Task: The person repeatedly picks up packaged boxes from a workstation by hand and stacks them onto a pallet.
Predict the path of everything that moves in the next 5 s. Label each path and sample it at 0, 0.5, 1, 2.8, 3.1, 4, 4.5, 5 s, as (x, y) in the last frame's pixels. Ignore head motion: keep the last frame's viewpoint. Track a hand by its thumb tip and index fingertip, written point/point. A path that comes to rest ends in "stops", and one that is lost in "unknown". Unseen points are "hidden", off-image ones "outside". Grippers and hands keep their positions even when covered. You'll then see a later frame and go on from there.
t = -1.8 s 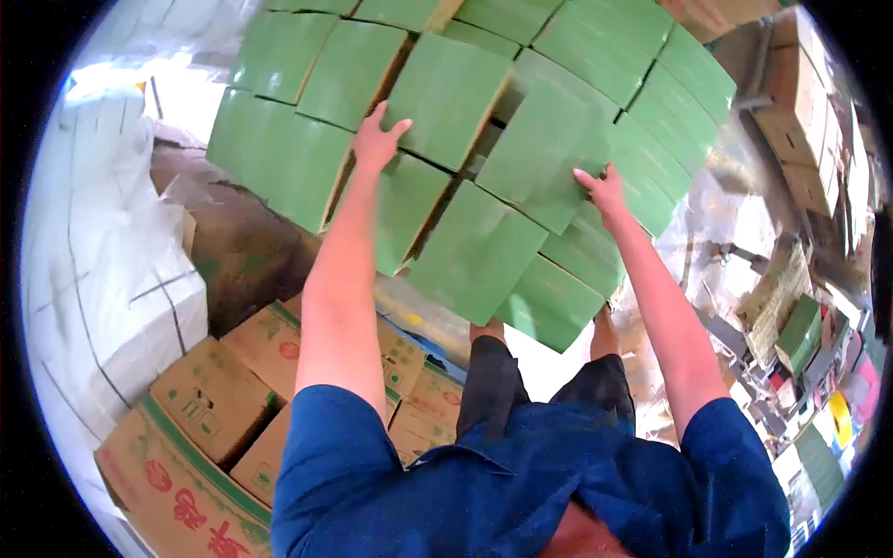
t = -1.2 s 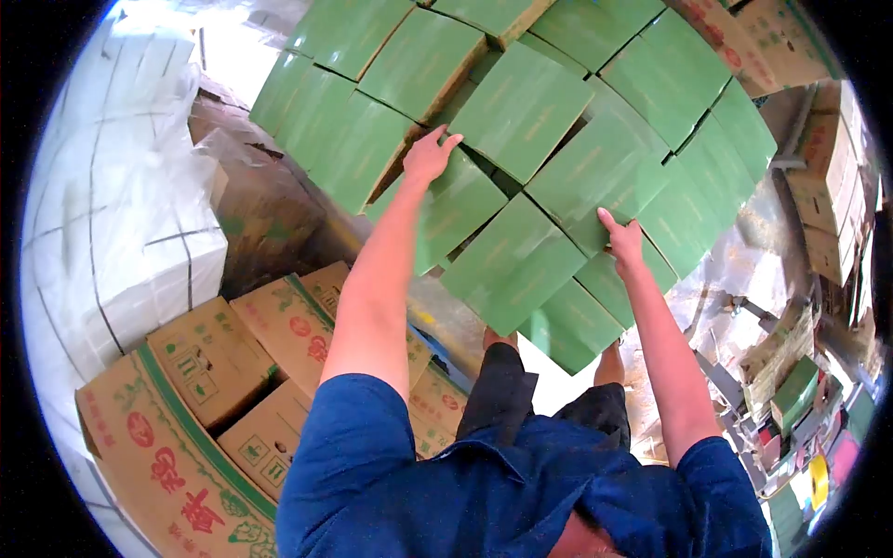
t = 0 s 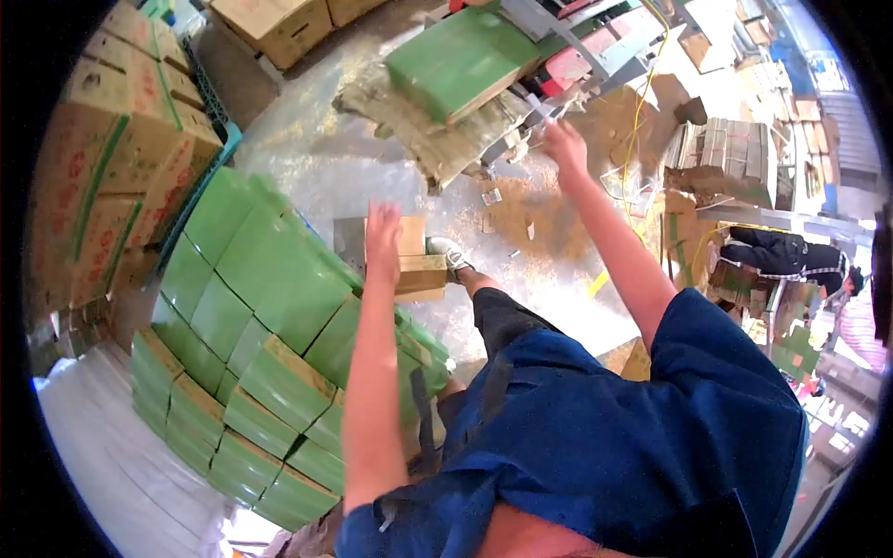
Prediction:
green carton: (458, 66) (408, 109) (389, 277) (385, 405) stops
green carton: hidden (485, 44) (462, 64) (315, 330) stops
green carton: hidden hidden hidden hidden hidden (387, 128) (387, 131) (372, 363)
green carton: hidden hidden hidden hidden hidden (462, 53) (476, 47) (380, 139)
left hand: (388, 211)/(370, 204) (390, 150)/(373, 148) (396, 330)/(377, 322) (376, 449)/(376, 449) (388, 443)/(389, 439) (362, 168)/(347, 170) (370, 165)/(353, 168) (378, 404)/(363, 393)
right hand: (540, 126)/(542, 125) (504, 64)/(508, 81) (488, 73)/(489, 97) (252, 356)/(232, 335) (270, 388)/(256, 364) (432, 117)/(424, 90) (482, 71)/(483, 90) (416, 142)/(420, 156)

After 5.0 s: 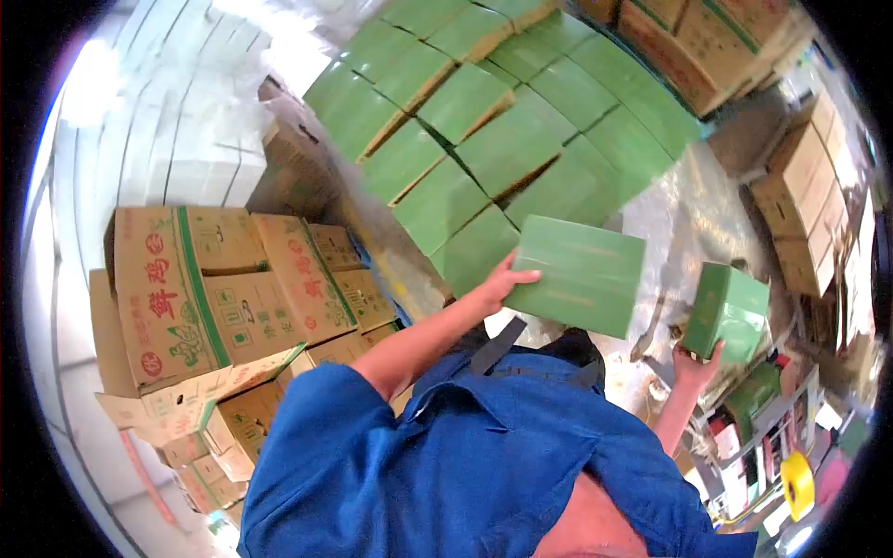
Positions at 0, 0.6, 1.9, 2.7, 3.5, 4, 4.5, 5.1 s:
green carton: (576, 275) (322, 105) (325, 70) stops
green carton: (727, 312) (391, 40) (352, 38) stops
green carton: hidden hidden (746, 368) (746, 368) (726, 309) (507, 219) (348, 107) (355, 98)
green carton: hidden hidden hidden hidden (758, 386) (694, 290) (370, 48) (381, 54)
left hand: (541, 274)/(535, 251) (295, 104)/(299, 100) (333, 130)/(328, 125) (729, 302)/(726, 281) (715, 297)/(715, 298) (457, 195)/(471, 181) (314, 98)/(324, 100) (335, 98)/(333, 98)
right hand: (721, 340)/(707, 336) (422, 45)/(427, 48) (438, 118)/(444, 115) (729, 403)/(716, 398) (728, 389)/(744, 389) (700, 320)/(695, 318) (399, 38)/(417, 26) (402, 49)/(421, 29)

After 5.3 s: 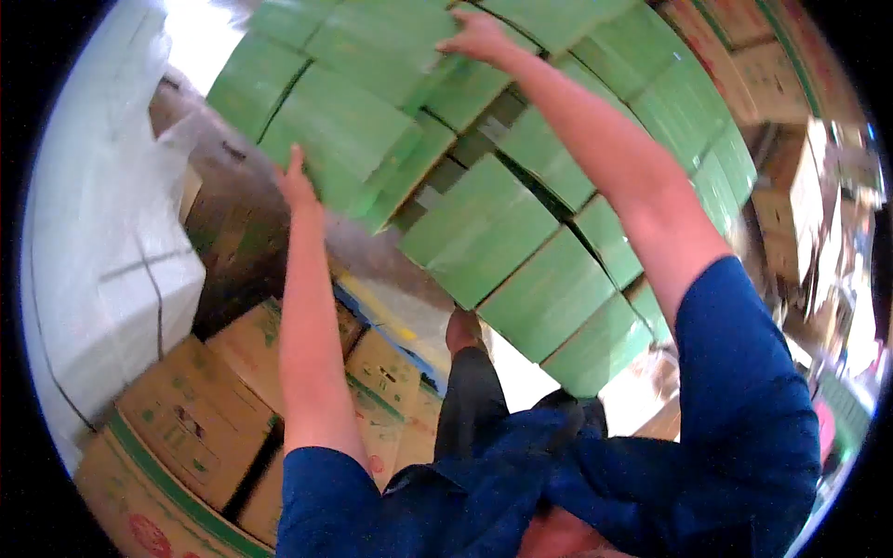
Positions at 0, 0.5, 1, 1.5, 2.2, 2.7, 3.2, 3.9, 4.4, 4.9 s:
green carton: hidden (790, 393) (783, 384) (751, 415) (744, 415) (733, 408) (641, 209) (508, 118) (515, 118) (515, 118)
green carton: hidden hidden (793, 424) (793, 424) (776, 383) (756, 383) (510, 295) (446, 217) stops
left hand: (297, 146)/(289, 149) (612, 328)/(610, 302) (765, 356)/(756, 337) (709, 398)/(708, 381) (780, 372)/(776, 358) (748, 365)/(741, 327) (478, 318)/(451, 292) (432, 247)/(396, 245) (445, 271)/(453, 255) (507, 337)/(487, 323)
right hand: (431, 50)/(450, 14) (698, 352)/(705, 345) (753, 414)/(747, 415) (735, 424)/(723, 415) (726, 425)/(723, 418) (727, 436)/(722, 423) (683, 185)/(658, 184) (544, 117)/(564, 73) (698, 304)/(713, 292) (672, 373)/(674, 363)

